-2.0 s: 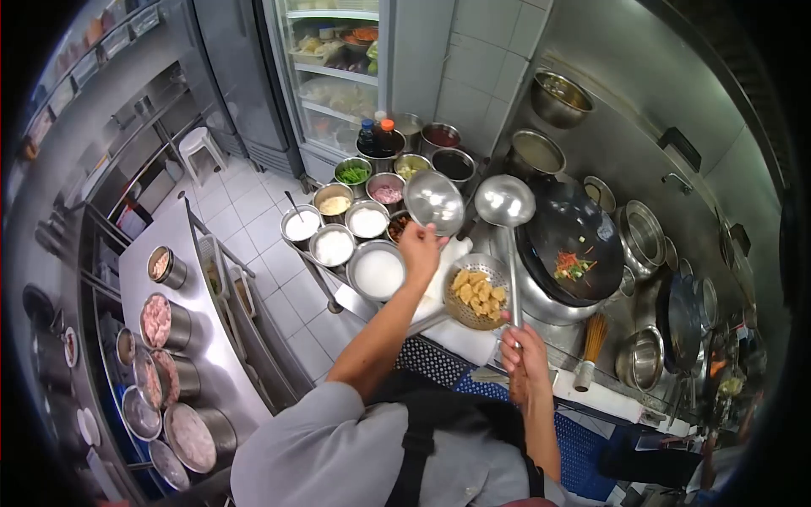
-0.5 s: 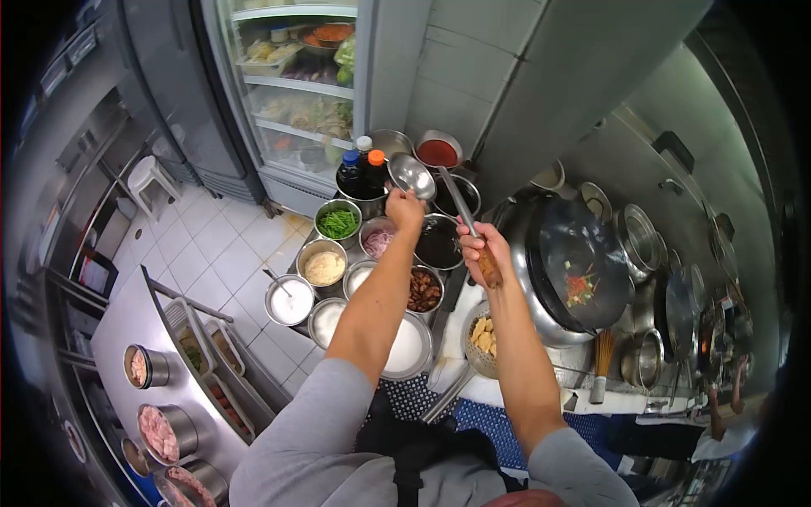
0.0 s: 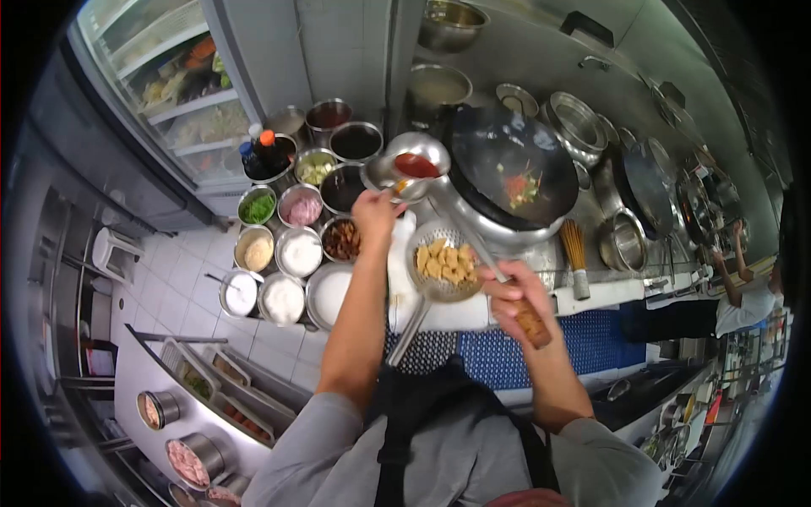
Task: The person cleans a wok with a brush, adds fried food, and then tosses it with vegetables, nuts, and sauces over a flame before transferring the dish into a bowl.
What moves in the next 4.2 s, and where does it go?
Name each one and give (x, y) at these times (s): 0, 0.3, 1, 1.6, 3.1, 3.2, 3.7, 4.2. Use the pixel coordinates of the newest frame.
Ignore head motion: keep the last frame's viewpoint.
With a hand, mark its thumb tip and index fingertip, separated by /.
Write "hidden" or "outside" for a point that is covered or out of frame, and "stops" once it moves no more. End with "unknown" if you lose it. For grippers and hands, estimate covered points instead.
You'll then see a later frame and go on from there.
small steel bowl: (395, 180) (493, 194) (550, 213) (664, 280) hidden hidden hidden hidden
long steel ladle with wooden handle: (463, 228) (561, 234) (565, 211) (602, 229) (568, 213) (579, 216) (611, 168) (611, 149)
left hand: (388, 187)/(389, 197) (474, 191)/(472, 201) (490, 215)/(488, 223) (628, 278)/(624, 281) (576, 253)/(571, 244) (568, 234)/(561, 228) (557, 229)/(550, 231) (543, 282)/(541, 271)
right hand: (505, 260)/(475, 253) (570, 269)/(565, 265) (569, 245)/(566, 226) (627, 358)/(622, 349) (584, 260)/(582, 243) (597, 259)/(594, 241) (614, 217)/(611, 211) (621, 169)/(620, 163)

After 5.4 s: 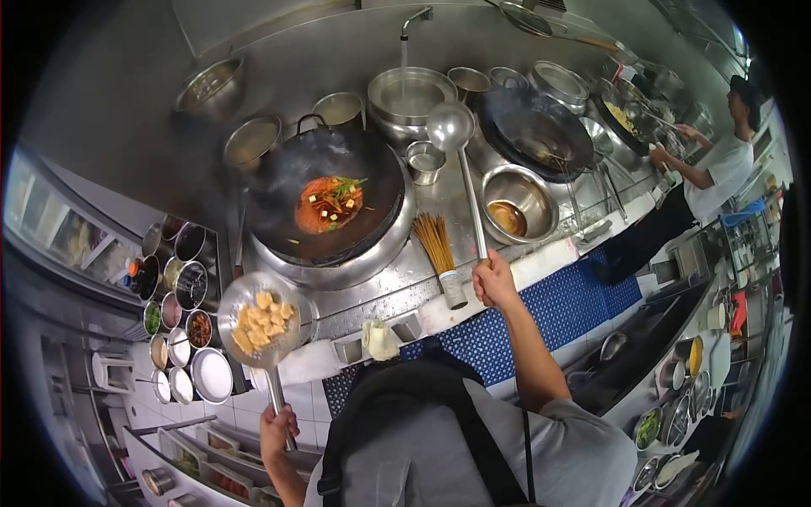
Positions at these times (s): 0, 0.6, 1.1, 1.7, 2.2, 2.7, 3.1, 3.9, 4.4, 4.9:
long steel ladle with wooden handle: (469, 190) (481, 260) (481, 260) (481, 260) (468, 245) (412, 236) (394, 241) (406, 204) (318, 248) (239, 373)
perforated steel strainer with handle: (260, 321) (271, 230) (345, 216) (291, 227) (266, 204) (260, 307) (269, 318) stops
large black wok: (323, 193) (323, 193) (323, 193) (323, 193) (323, 193) (323, 193) (323, 193) (328, 234) (326, 190) (317, 192)
golden fried food pieces: (261, 322) (294, 233) (395, 212) (340, 223) (277, 219) (309, 234) (309, 234) (314, 208) (320, 200) (324, 192)
left hand: (288, 407)/(288, 411) (294, 311)/(300, 315) (375, 267)/(383, 274) (345, 280)/(348, 287) (300, 297)/(285, 299) (297, 376)/(297, 381) (309, 313)/(292, 304) (368, 320)/(366, 320) (322, 301)/(318, 293) (221, 402)/(226, 401)
right hand: (475, 267)/(472, 254) (547, 294)/(540, 299) (584, 246)/(579, 249) (542, 305)/(536, 308) (480, 313)/(486, 298) (447, 324)/(446, 308) (440, 320)/(435, 299) (449, 300)/(446, 290) (377, 323)/(366, 308) (288, 403)/(265, 384)

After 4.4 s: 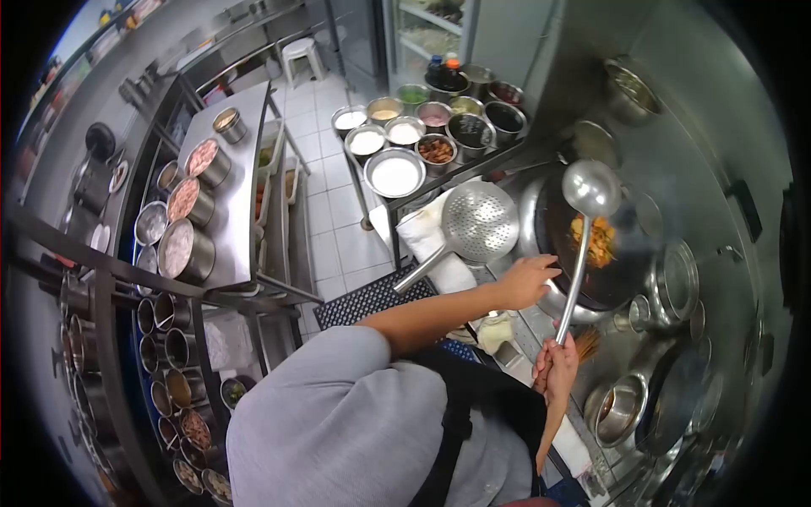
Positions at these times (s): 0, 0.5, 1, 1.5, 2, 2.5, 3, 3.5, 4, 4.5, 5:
long steel ladle with wooden handle: (579, 260) (423, 205) (422, 216) (423, 227) (419, 220) (551, 262) (604, 297) (605, 301) (603, 313) (611, 313) (603, 308)
large black wok: (601, 241) (596, 233) (596, 233) (596, 233) (596, 233) (596, 233) (588, 243) (571, 259) (575, 253) (583, 250) (592, 248)
left hand: (546, 281)/(550, 274) (374, 188)/(377, 194) (376, 187)/(379, 193) (376, 187)/(379, 192) (374, 190)/(380, 194) (458, 237)/(462, 239) (577, 297)/(574, 295) (544, 327)/(542, 325) (549, 321)/(547, 319) (557, 316)/(556, 315) (566, 306)/(563, 305)
right hand: (551, 338)/(555, 323) (432, 270)/(441, 241) (432, 277)/(438, 248) (429, 288)/(438, 261) (438, 254)/(433, 242) (559, 331)/(561, 308) (594, 373)/(614, 344) (596, 381)/(615, 352) (598, 391)/(616, 358) (605, 393)/(622, 366) (570, 377)/(594, 356)

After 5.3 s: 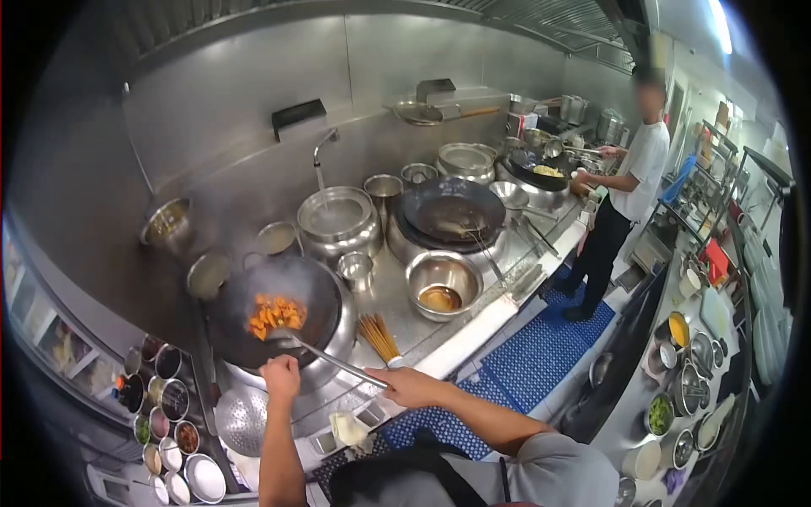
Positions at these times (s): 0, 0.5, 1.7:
long steel ladle with wooden handle: (332, 360) (318, 338) (312, 328)
large black wok: (275, 313) (273, 322) (278, 336)
golden fried food pieces: (278, 316) (286, 326) (266, 300)
left hand: (295, 359)/(294, 360) (300, 368)/(297, 373) (320, 392)/(316, 398)
right hand: (386, 391)/(364, 369) (381, 353)/(356, 336) (373, 355)/(353, 334)

